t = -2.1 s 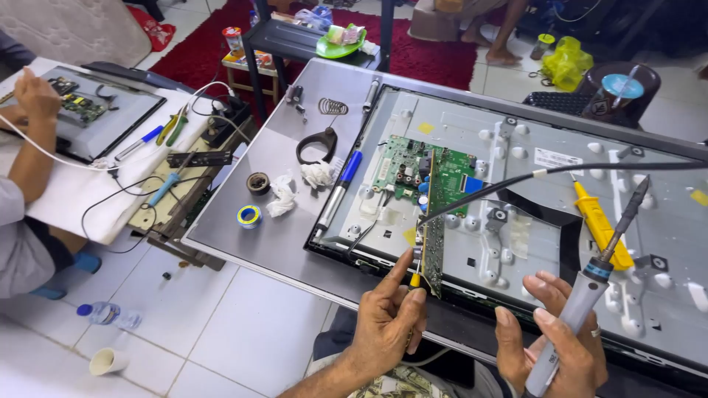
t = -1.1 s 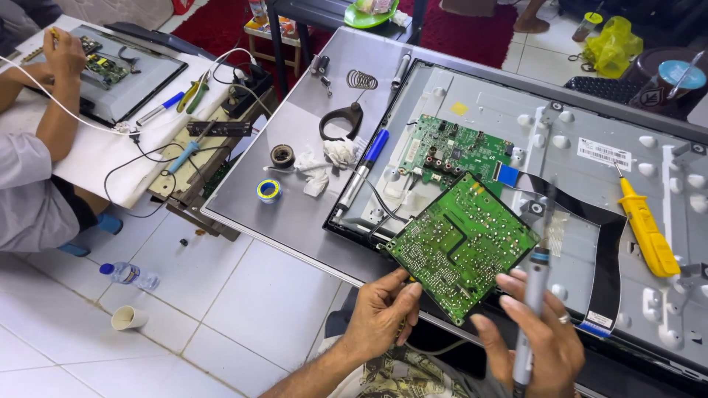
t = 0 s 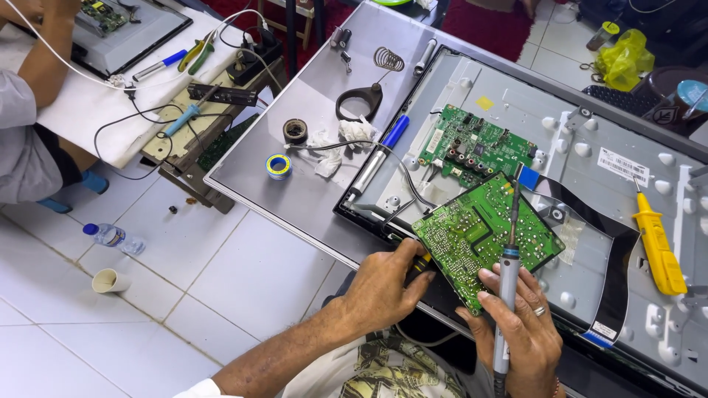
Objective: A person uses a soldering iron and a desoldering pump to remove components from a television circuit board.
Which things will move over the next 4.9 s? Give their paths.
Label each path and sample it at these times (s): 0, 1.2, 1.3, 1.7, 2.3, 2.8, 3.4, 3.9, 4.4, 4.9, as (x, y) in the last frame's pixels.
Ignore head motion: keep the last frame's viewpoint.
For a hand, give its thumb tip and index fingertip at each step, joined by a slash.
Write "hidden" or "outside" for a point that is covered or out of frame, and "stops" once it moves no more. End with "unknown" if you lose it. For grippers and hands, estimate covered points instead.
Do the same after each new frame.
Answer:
grey soldering iron: (509, 274) (523, 273) (525, 274) (535, 271) (533, 273) (609, 299) (580, 287) (576, 274) (573, 277) (572, 283)
green power supply circuit board: (487, 241) (490, 239) (491, 241) (495, 239) (506, 240) (492, 235) stops
yellow and black screwdriver: (423, 260) hidden hidden hidden hidden hidden (428, 245) stops
left hand: (432, 275)/(423, 254) (429, 275)/(451, 238) (443, 280)/(452, 238) (426, 261)/(442, 243) (427, 265)/(456, 244) (416, 257)/(440, 244) (400, 274)/(433, 247) (399, 275)/(434, 250) (402, 269)/(437, 248) (401, 267)/(440, 247)
right hand: (461, 312)/(479, 296) (467, 311)/(490, 296) (469, 311)/(492, 296) (474, 308)/(498, 293) (477, 312)/(501, 296) (633, 386)/(649, 302) (607, 289)/(606, 287) (593, 272)/(600, 272) (591, 275)/(602, 279) (586, 280)/(591, 279)

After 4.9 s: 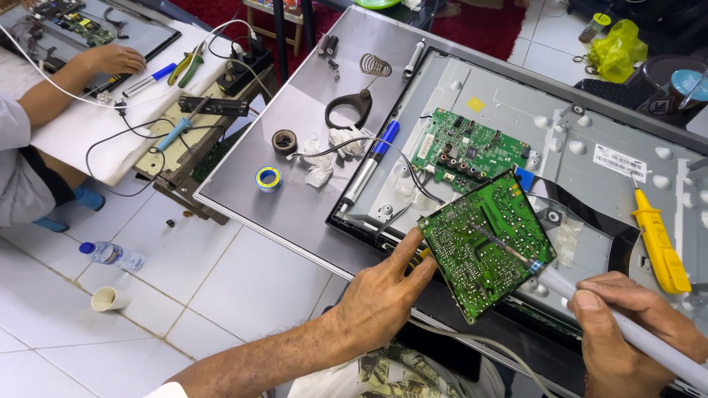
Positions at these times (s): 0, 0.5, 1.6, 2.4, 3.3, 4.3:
right hand: (580, 286)/(585, 285) (566, 290)/(579, 284) (578, 287)/(584, 284) (577, 285)/(587, 282) (575, 290)/(586, 286) (588, 289)/(591, 292)

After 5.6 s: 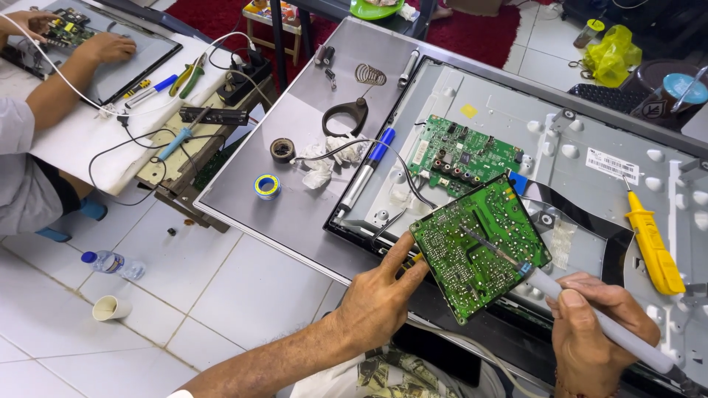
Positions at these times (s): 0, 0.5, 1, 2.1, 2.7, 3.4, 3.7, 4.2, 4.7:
grey soldering iron: (550, 286) (549, 289) (553, 282) (553, 287) (552, 287) (549, 288) (558, 277) (555, 271) (560, 267)
right hand: (568, 292)/(571, 292) (567, 292)/(574, 292) (575, 284)/(575, 287) (573, 289)/(575, 291) (572, 290)/(576, 292) (551, 286)/(560, 284) (578, 276)/(580, 275) (566, 268)/(574, 267) (579, 259)/(583, 261)

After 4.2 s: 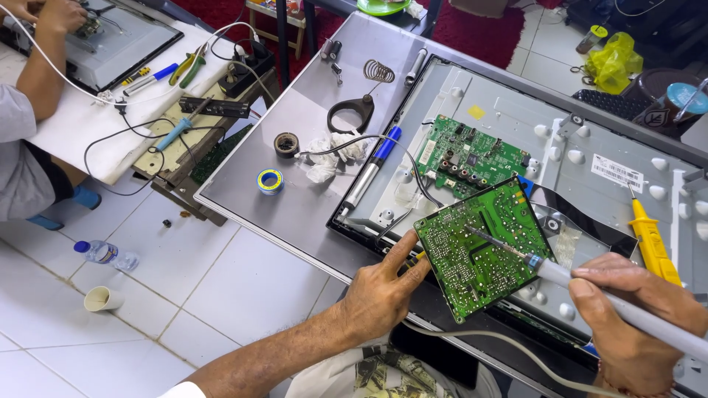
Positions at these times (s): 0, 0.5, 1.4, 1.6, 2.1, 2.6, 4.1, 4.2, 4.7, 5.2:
grey soldering iron: (564, 277) (568, 273) (583, 264) (584, 264) (582, 273) (592, 279) (585, 291) (584, 291) (584, 290) (579, 273)
green power supply circuit board: (483, 248) (484, 248) (490, 248) (490, 248) (488, 248) (496, 249) stops
left hand: (394, 278)/(433, 253) (395, 278)/(432, 255) (411, 270)/(435, 254) (411, 269)/(435, 256) (400, 274)/(435, 255) (399, 277)/(443, 261) (400, 275)/(441, 257) (399, 274)/(444, 255) (399, 277)/(445, 261) (412, 272)/(446, 266)
right hand: (575, 275)/(583, 274) (589, 266)/(593, 268) (606, 257)/(606, 258) (607, 254)/(604, 255) (604, 267)/(608, 267) (618, 274)/(617, 281) (606, 291)/(611, 300) (606, 291)/(611, 304) (603, 290)/(611, 295) (600, 261)/(602, 267)

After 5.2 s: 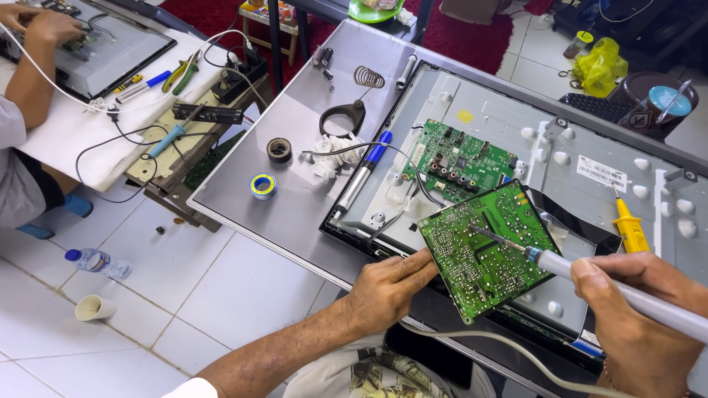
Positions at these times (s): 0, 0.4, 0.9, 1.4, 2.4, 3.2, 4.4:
grey soldering iron: (565, 269) (553, 247) (574, 270) (590, 289) (570, 302) (544, 332) (609, 327)
green power supply circuit board: (489, 250) (491, 250) (489, 249) (493, 252) (499, 256) (509, 259) (538, 250)
left hand: (405, 272)/(438, 265) (404, 277)/(441, 258) (423, 273)/(434, 261) (432, 272)/(433, 266) (441, 282)/(451, 271) (456, 291)/(464, 247) (446, 291)/(450, 273)
right hand: (584, 257)/(587, 262) (565, 232)/(565, 241) (595, 263)/(597, 263) (613, 294)/(621, 296) (496, 330)/(541, 327) (483, 320)/(513, 344) (545, 309)/(586, 340)

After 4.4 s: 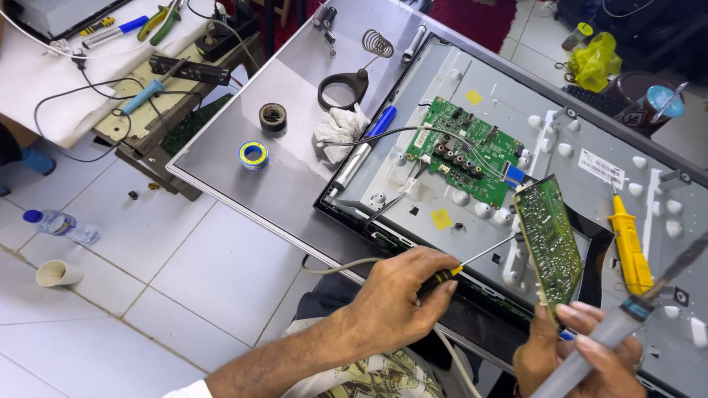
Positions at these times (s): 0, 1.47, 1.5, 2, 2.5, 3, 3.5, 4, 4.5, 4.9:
grey soldering iron: (615, 327) (674, 349) (674, 349) (673, 337) (650, 297) (642, 300) (617, 304) (597, 308) (584, 312) (574, 317)
green power supply circuit board: (549, 245) (583, 241) (583, 241) (591, 241) (583, 284) (559, 235) (563, 244) (594, 247) (591, 249) (587, 248)
yellow and black screwdriver: (455, 271) (501, 231) (501, 231) hidden hidden hidden (497, 233) (511, 233) hidden hidden
left hand: (453, 283)/(458, 264) (486, 252)/(493, 240) (487, 252)/(493, 243) (508, 248)/(522, 244) (549, 230)/(560, 246) (505, 250)/(526, 165) (507, 246)/(500, 225) (560, 202)/(527, 223) (565, 218)/(522, 226) (526, 226)/(508, 258)
right hand: (548, 305)/(592, 340) (617, 292)/(640, 302) (617, 293)/(640, 303) (608, 296)/(669, 319) (578, 294)/(637, 326) (577, 282)/(629, 321) (557, 299)/(606, 323) (549, 300)/(577, 317) (549, 306)/(565, 319) (540, 314)/(555, 325)

